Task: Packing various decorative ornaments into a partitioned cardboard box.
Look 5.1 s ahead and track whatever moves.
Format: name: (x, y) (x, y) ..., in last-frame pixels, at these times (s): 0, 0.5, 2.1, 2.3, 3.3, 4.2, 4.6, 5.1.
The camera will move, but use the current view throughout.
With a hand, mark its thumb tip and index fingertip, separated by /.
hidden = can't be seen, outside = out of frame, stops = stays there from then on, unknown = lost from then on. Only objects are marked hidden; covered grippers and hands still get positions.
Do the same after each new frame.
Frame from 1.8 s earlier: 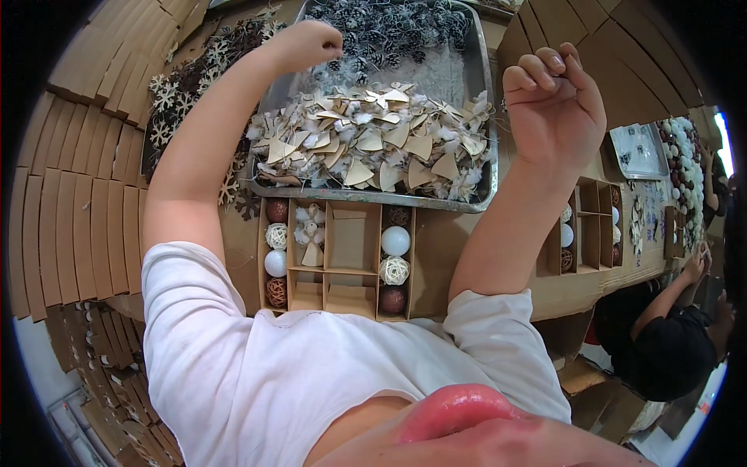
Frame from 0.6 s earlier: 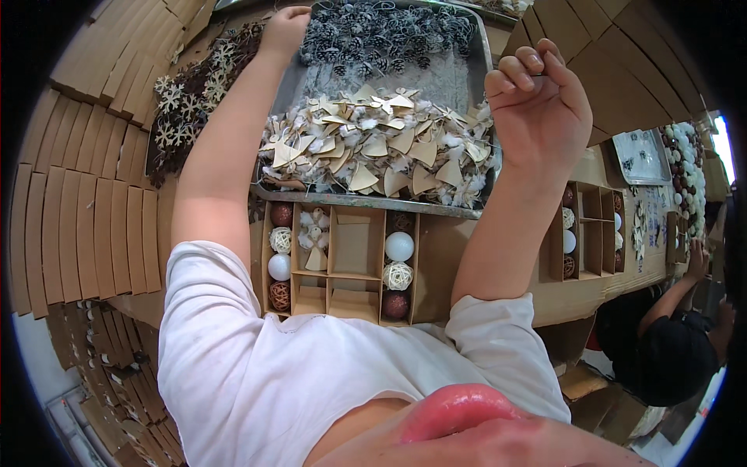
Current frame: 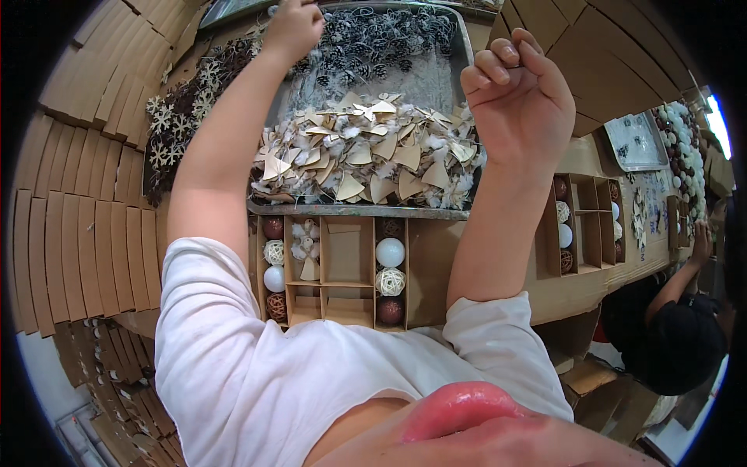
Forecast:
bunch of frosted pinecones: hidden hidden hidden hidden (281, 104) (263, 157) (250, 231) (263, 246)
left hand: (319, 20)/(315, 20) (270, 7)/(264, 9) (308, 74)/(312, 62) (310, 72)/(315, 59) (288, 125)/(293, 88) (196, 155)/(216, 146) (254, 208)/(265, 193) (253, 223)/(274, 195)
right hand: (529, 53)/(520, 35) (490, 46)/(478, 29) (484, 48)/(469, 30) (491, 49)/(476, 30) (298, 121)/(290, 117) (291, 130)/(286, 138) (369, 213)/(338, 214) (343, 223)/(320, 227)

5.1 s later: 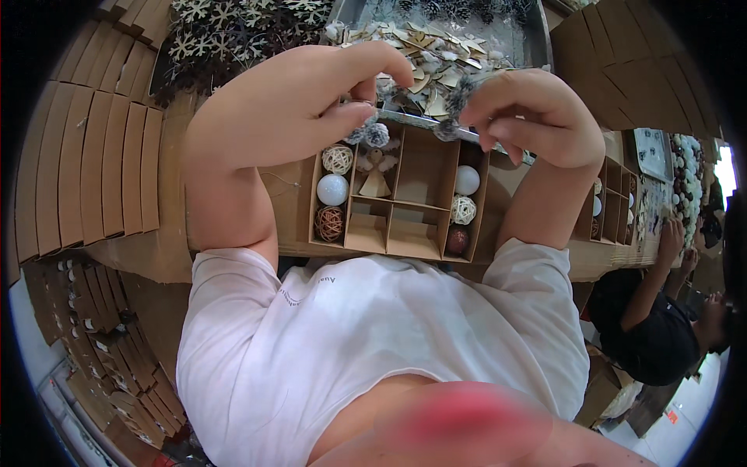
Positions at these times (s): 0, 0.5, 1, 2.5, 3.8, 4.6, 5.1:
bunch of frosted pinecones: (376, 133) (407, 139) (417, 122) (407, 109) (393, 70) (344, 61) (365, 230)
left hand: (359, 105)/(409, 79) (368, 124)/(411, 104) (399, 99)/(432, 77) (427, 87)/(435, 61) (424, 85)/(420, 66) (361, 63)/(366, 46) (367, 242)/(374, 228)
right hand: (497, 129)/(471, 125) (454, 114)/(437, 87) (453, 98)/(443, 70) (435, 52)/(412, 15) (427, 83)/outside (425, 50)/outside (390, 231)/(389, 220)

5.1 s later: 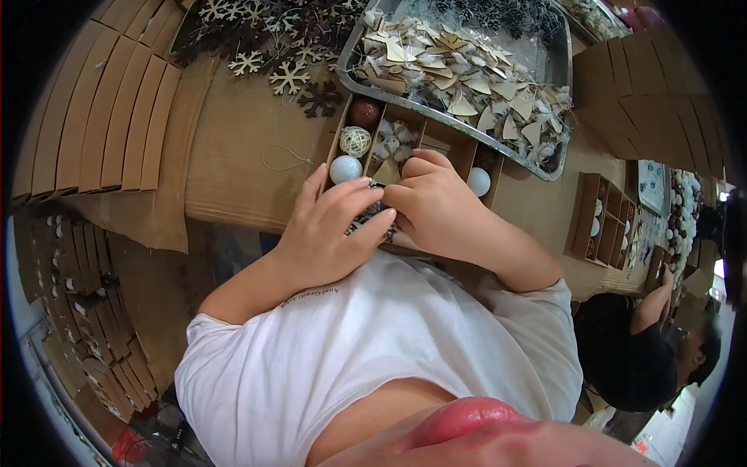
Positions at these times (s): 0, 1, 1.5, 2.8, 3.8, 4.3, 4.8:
bunch of frosted pinecones: (371, 217) (380, 206) hidden (380, 203) stops
left hand: (373, 229)/(384, 214) (389, 228)/(391, 215) (394, 237)/(407, 204) (357, 233)/(376, 214) (306, 113)/(301, 73) (281, 53)/(274, 35) (252, 36)/(251, 23)
right hand: (396, 221)/(398, 210) (400, 218)/(392, 202) (478, 142)/(465, 133) (494, 126)/(483, 115) (487, 128)/(478, 117) (448, 118)/(429, 107) (320, 33)/(315, 3)

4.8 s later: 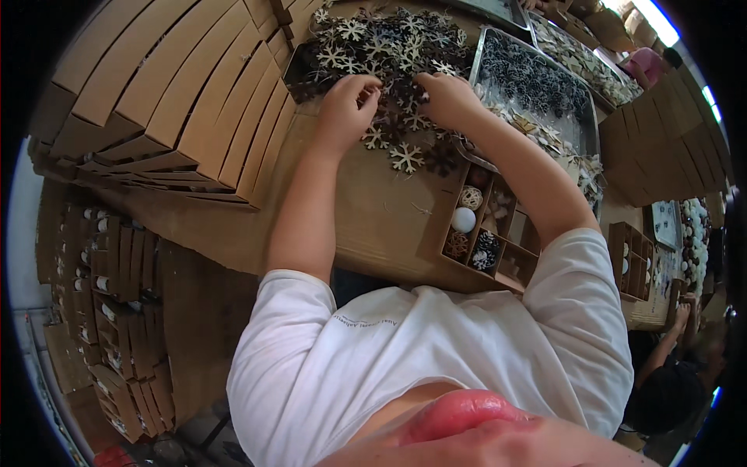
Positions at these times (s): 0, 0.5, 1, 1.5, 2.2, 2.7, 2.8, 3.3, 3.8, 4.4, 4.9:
pale wooden snowflake: hidden (388, 71) (398, 93) (395, 89) (396, 103) (403, 100) (403, 101) (390, 96) (398, 90) (384, 78) (369, 76)
left hand: (380, 93)/(377, 81) (367, 79)/(373, 72) (405, 109)/(401, 84) (386, 93)/(390, 79) (388, 106)/(400, 104) (397, 113)/(399, 103) (393, 113)/(395, 104) (368, 93)/(377, 86) (382, 112)/(387, 92) (369, 82)/(374, 77) (352, 77)/(355, 71)
right hand: (422, 104)/(418, 76) (409, 75)/(403, 59) (408, 85)/(407, 78) (405, 95)/(409, 84) (401, 91)/(398, 87) (400, 84)/(397, 77) (400, 82)/(395, 79) (395, 104)/(393, 85) (408, 91)/(408, 79) (390, 116)/(393, 102) (422, 95)/(423, 91)

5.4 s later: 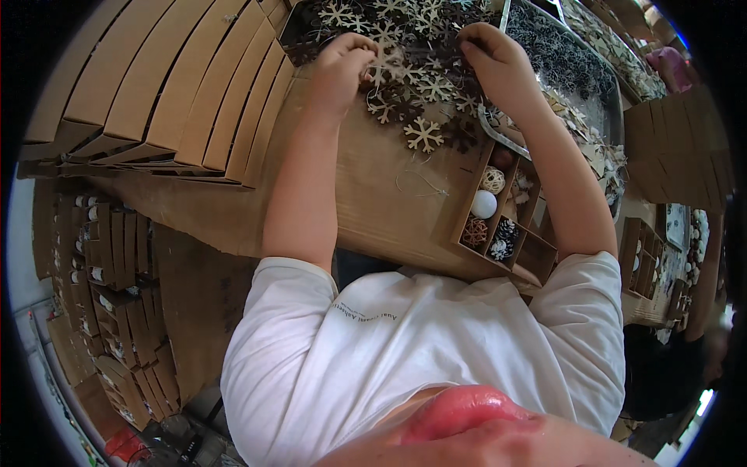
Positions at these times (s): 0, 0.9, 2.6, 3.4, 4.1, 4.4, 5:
bunch of dark brown snowflakes: hidden hidden hidden hidden (425, 87) (410, 85) (374, 87)
pale wooden snowflake: (384, 63) (399, 65) (410, 69) (413, 76) hidden hidden hidden
left hand: (373, 53)/(381, 53) (400, 61)/(393, 61) (404, 67)/(399, 62) (399, 70)/(400, 70) (427, 77)/(428, 66) (426, 94)/(431, 91) (381, 64)/(390, 60)
right hand: (460, 46)/(457, 38) (480, 36)/(475, 29) (429, 68)/(425, 69) (481, 44)/(474, 42) (407, 36)/(400, 32) (418, 32)/(407, 26) (423, 28)/(417, 26)

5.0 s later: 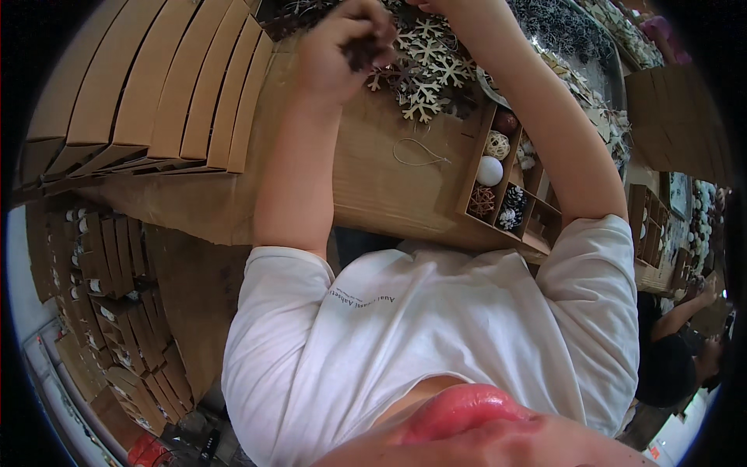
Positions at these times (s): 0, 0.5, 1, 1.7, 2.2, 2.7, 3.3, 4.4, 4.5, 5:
bunch of dark brown snowflakes: (362, 51) (334, 40) (376, 26) hidden hidden (377, 47) (386, 55) (393, 74) (395, 76) (395, 66)
pale wooden snowflake: hidden (415, 78) (406, 43) (374, 21) (384, 34) (404, 31) hidden hidden hidden hidden
left hand: (368, 27)/(378, 23) (337, 10)/(349, 12) (396, 27)/(399, 19) (353, 7)/(353, 5) (365, 18)/(368, 10) (377, 17)/(398, 13) (377, 19)/(401, 21) (395, 41)/(415, 57) (401, 46)/(416, 62) (386, 42)/(409, 38)
right hand: outside (420, 45)/(414, 43) outside/(441, 2) (432, 30)/(430, 18) (418, 28)/outside outside outside outside outside outside

